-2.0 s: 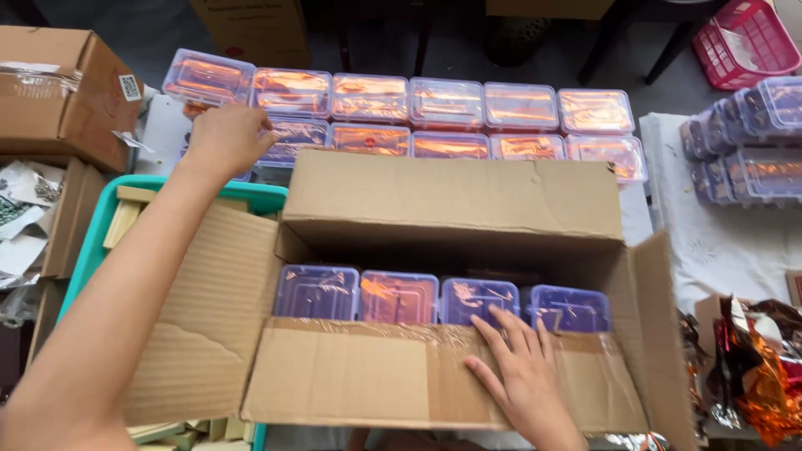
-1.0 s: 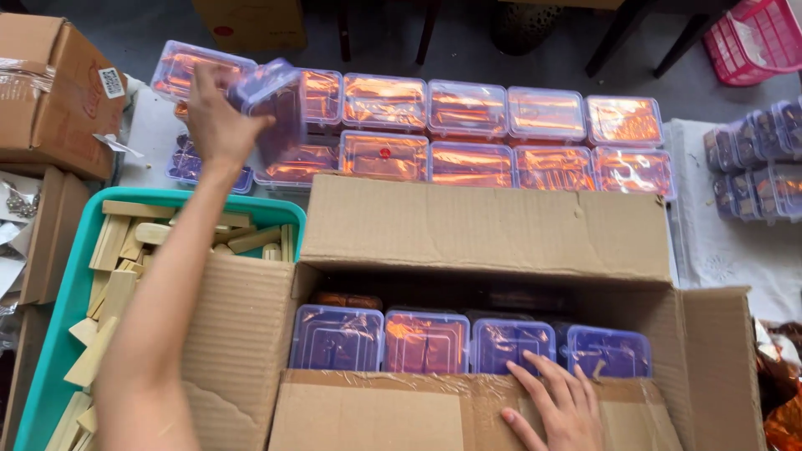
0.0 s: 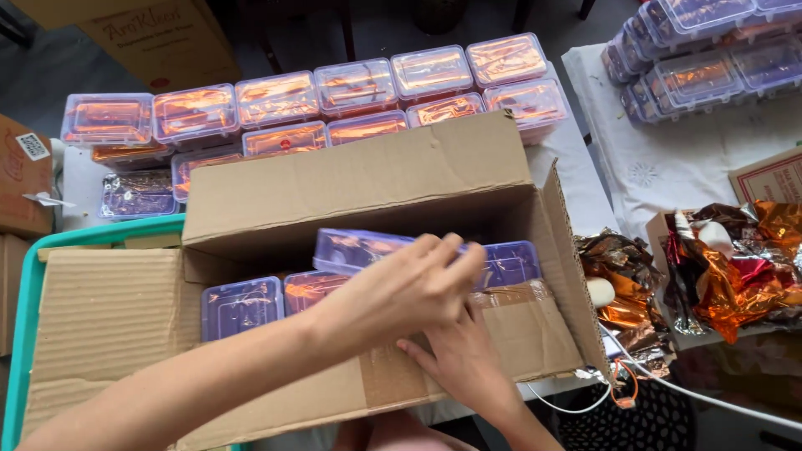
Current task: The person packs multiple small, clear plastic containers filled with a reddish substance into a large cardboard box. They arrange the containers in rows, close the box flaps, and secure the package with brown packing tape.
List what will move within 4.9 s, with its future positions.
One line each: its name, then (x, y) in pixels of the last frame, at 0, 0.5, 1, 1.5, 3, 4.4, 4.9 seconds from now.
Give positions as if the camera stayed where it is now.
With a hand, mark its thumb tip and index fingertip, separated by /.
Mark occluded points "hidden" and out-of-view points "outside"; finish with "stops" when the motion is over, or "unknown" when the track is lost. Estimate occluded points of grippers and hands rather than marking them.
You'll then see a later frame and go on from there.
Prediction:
purple plastic container with dark contents: (388, 257) (411, 238) (376, 256) (370, 262) (369, 251) (367, 254) (370, 247)
left hand: (438, 286)/(457, 257) (391, 254)/(407, 223) (310, 270)/(302, 255) (348, 255)/(347, 245) (362, 253)/(381, 231) (356, 238)/(368, 230) (356, 254)/(382, 238)
right hand: (403, 346)/(412, 305) (401, 348)/(409, 302) (401, 353)/(407, 303) (402, 365)/(410, 315) (410, 357)/(416, 307) (413, 354)/(416, 305) (416, 359)/(420, 310)

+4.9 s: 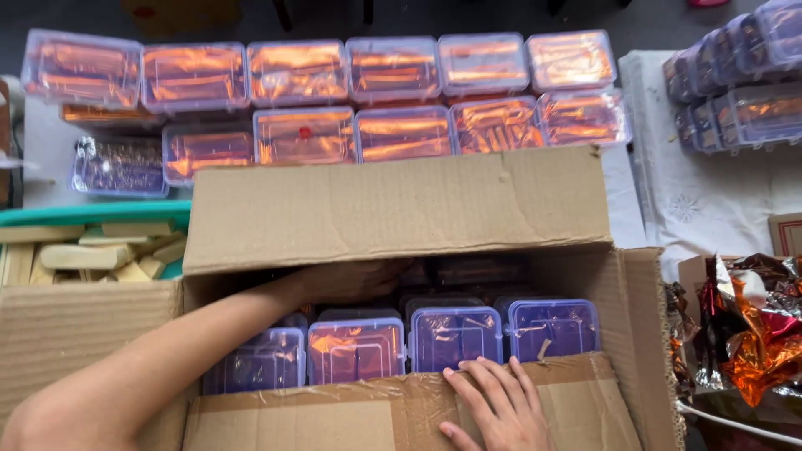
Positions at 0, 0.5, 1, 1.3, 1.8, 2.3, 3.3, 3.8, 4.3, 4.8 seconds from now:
purple plastic container with dark contents: (391, 272) (391, 274) (392, 275) (389, 279) (373, 289) stops
clear plastic container with orange foil: (208, 150) (208, 150) (208, 150) (208, 150) (208, 150) (208, 150) (130, 165) outside (411, 321) (490, 324)
left hand: (375, 279)/(407, 265) (388, 269)/(425, 264) (373, 240)/(396, 244) (374, 270)/(388, 253) outside (186, 185)/(160, 174) (104, 174)/(52, 168) outside (320, 365)/(294, 321) (421, 344)/(392, 298)
right hand: (443, 422)/(453, 369) (441, 422)/(448, 367) (438, 424)/(447, 366) (440, 420)/(445, 364) (456, 413)/(456, 362) (467, 403)/(469, 358) (429, 413)/(434, 364) (424, 415)/(435, 364) outside/(531, 356) (546, 391)/(569, 371)

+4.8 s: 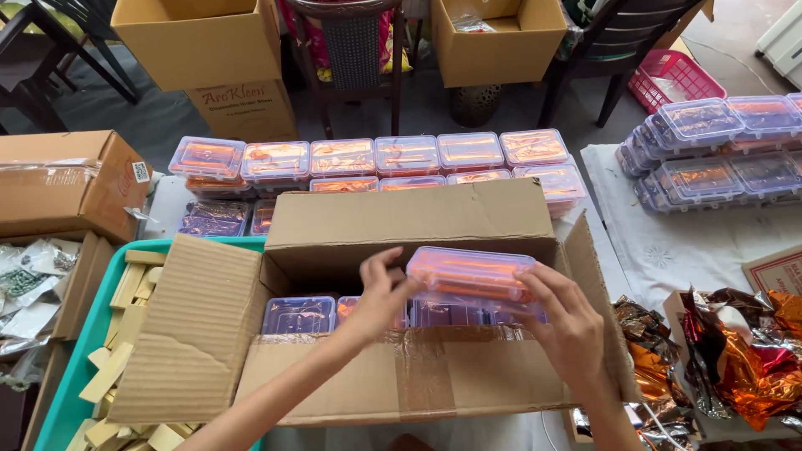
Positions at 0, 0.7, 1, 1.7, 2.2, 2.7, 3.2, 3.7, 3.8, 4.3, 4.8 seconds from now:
clear plastic container with orange foil: (474, 279) (491, 275) (496, 276) (489, 275) stops
purple plastic container with silvery foil: (214, 219) (214, 219) (214, 219) (214, 219) (214, 219) (214, 219) (214, 219) (218, 223) (218, 222) (195, 214) (143, 211)
left hand: (421, 281)/(403, 262) (472, 289)/(472, 256) (472, 286)/(484, 260) (452, 282)/(439, 286) (381, 235)/(380, 247) (192, 241)/(192, 237) (240, 234)/(229, 229) (255, 233)/(224, 216) (258, 236)/(220, 216) (198, 229)/(180, 195) (159, 218)/(135, 189)
right hand: (512, 312)/(517, 276) (546, 308)/(572, 281) (548, 311)/(567, 289) (544, 310)/(555, 290) (539, 316)/(545, 295) (445, 372)/(444, 348) (532, 376)/(540, 361) (585, 357)/(594, 343) (581, 355)/(589, 342) (571, 354)/(579, 341) (534, 364)/(542, 352)

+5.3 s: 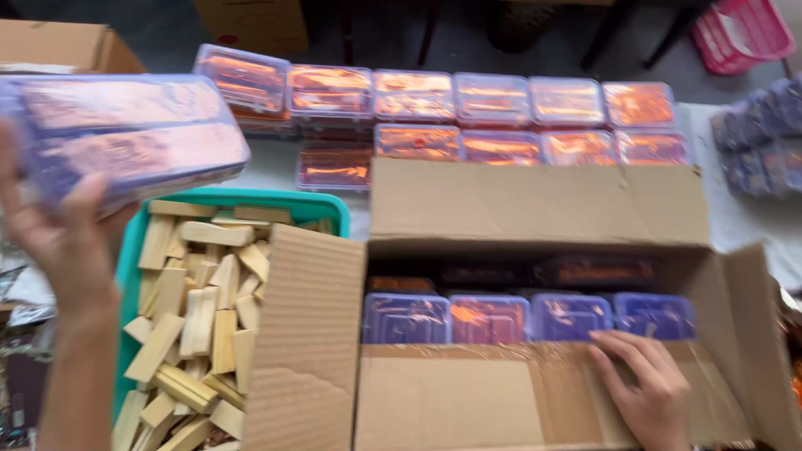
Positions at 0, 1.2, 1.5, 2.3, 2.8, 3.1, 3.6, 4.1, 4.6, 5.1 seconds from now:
purple plastic container with silvery foil: (125, 138) (571, 276) (560, 275) (493, 264) (485, 262) stops
large cardboard box with brown tape: (533, 318) (533, 318) (533, 318) (533, 318) (533, 318) (533, 318) (533, 318) (526, 328) (518, 317) (513, 314)
left hand: (96, 184)/(42, 135) (504, 309)/(499, 230) (499, 296)/(532, 259) (468, 265)/(465, 243) (462, 271)/(435, 274) (465, 309)/(449, 276) (370, 419)/(355, 394) (448, 381)/(406, 333) (438, 437)/(423, 413) (412, 232)/(382, 176)
right hand: (596, 348)/(601, 335) (629, 317)/(652, 286) (613, 311)/(644, 282) (631, 302)/(659, 282) (654, 294)/(680, 277) (714, 320)/(749, 301) (713, 365)/(723, 339) (666, 384)/(699, 329) (698, 389)/(746, 338) (679, 378)/(731, 332)

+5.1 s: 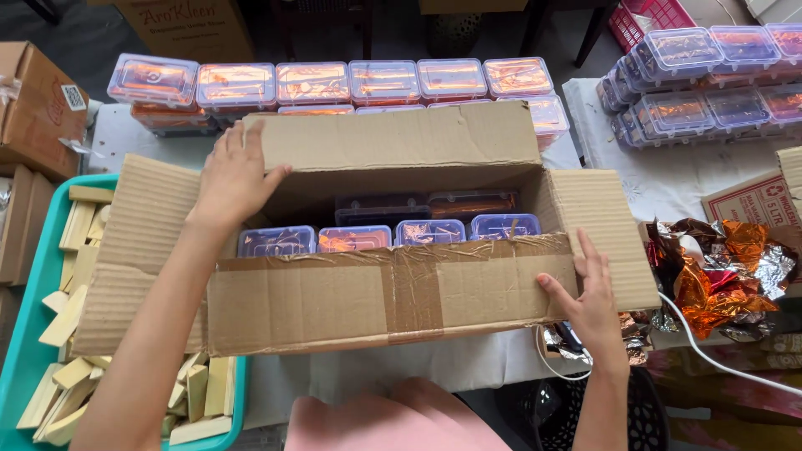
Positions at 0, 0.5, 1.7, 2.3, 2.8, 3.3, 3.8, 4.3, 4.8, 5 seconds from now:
large cardboard box with brown tape: (391, 238) (384, 243) (394, 261) (395, 247) (396, 239) (397, 242) (398, 249) (401, 256) (408, 255) (409, 253)
left hand: (288, 169)/(253, 120) (235, 174)/(205, 133) (239, 369)/(251, 328) (235, 347)/(227, 310) (245, 301)/(203, 254) (244, 148)/(238, 142) (223, 185)/(244, 185) (261, 242)/(283, 215) (317, 283)/(299, 217) (356, 297)/(341, 216)
right hand: (539, 276)/(580, 229) (580, 296)/(583, 270) (598, 317)/(562, 297) (599, 316)/(579, 271) (539, 292)/(539, 268) (527, 287)/(540, 269) (524, 281)/(551, 250) (441, 269)/(446, 207) (418, 272)/(414, 220) (417, 271)/(411, 224)

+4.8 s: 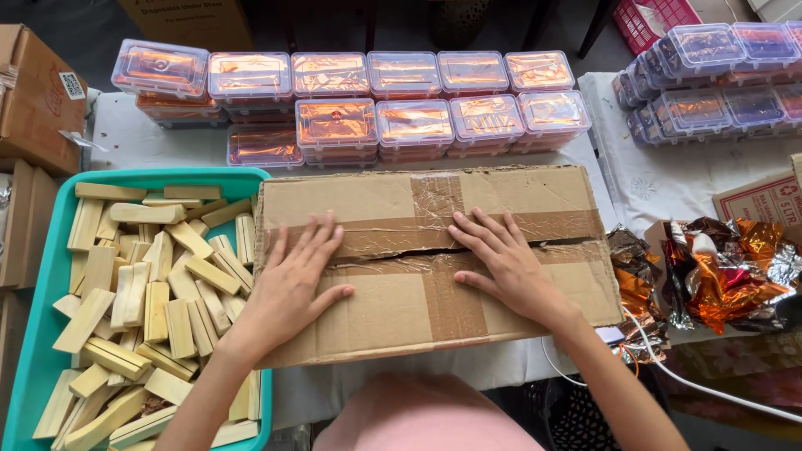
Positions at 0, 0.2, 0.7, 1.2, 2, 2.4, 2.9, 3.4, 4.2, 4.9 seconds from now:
left hand: (354, 290)/(336, 223) (395, 305)/(379, 222) (402, 304)/(385, 230) (398, 299)/(381, 228) (403, 305)/(385, 222) (431, 334)/(412, 224) (450, 356)/(421, 245) (453, 352)/(422, 247) (451, 352)/(412, 243) (457, 355)/(421, 239)
right hand: (456, 278)/(452, 225) (454, 277)/(448, 229) (450, 279)/(450, 235) (421, 349)/(453, 265) (422, 347)/(444, 240) (426, 355)/(440, 244) (452, 329)/(436, 236) (423, 188)/(421, 169) (421, 194)/(421, 169) (414, 214)/(417, 170)

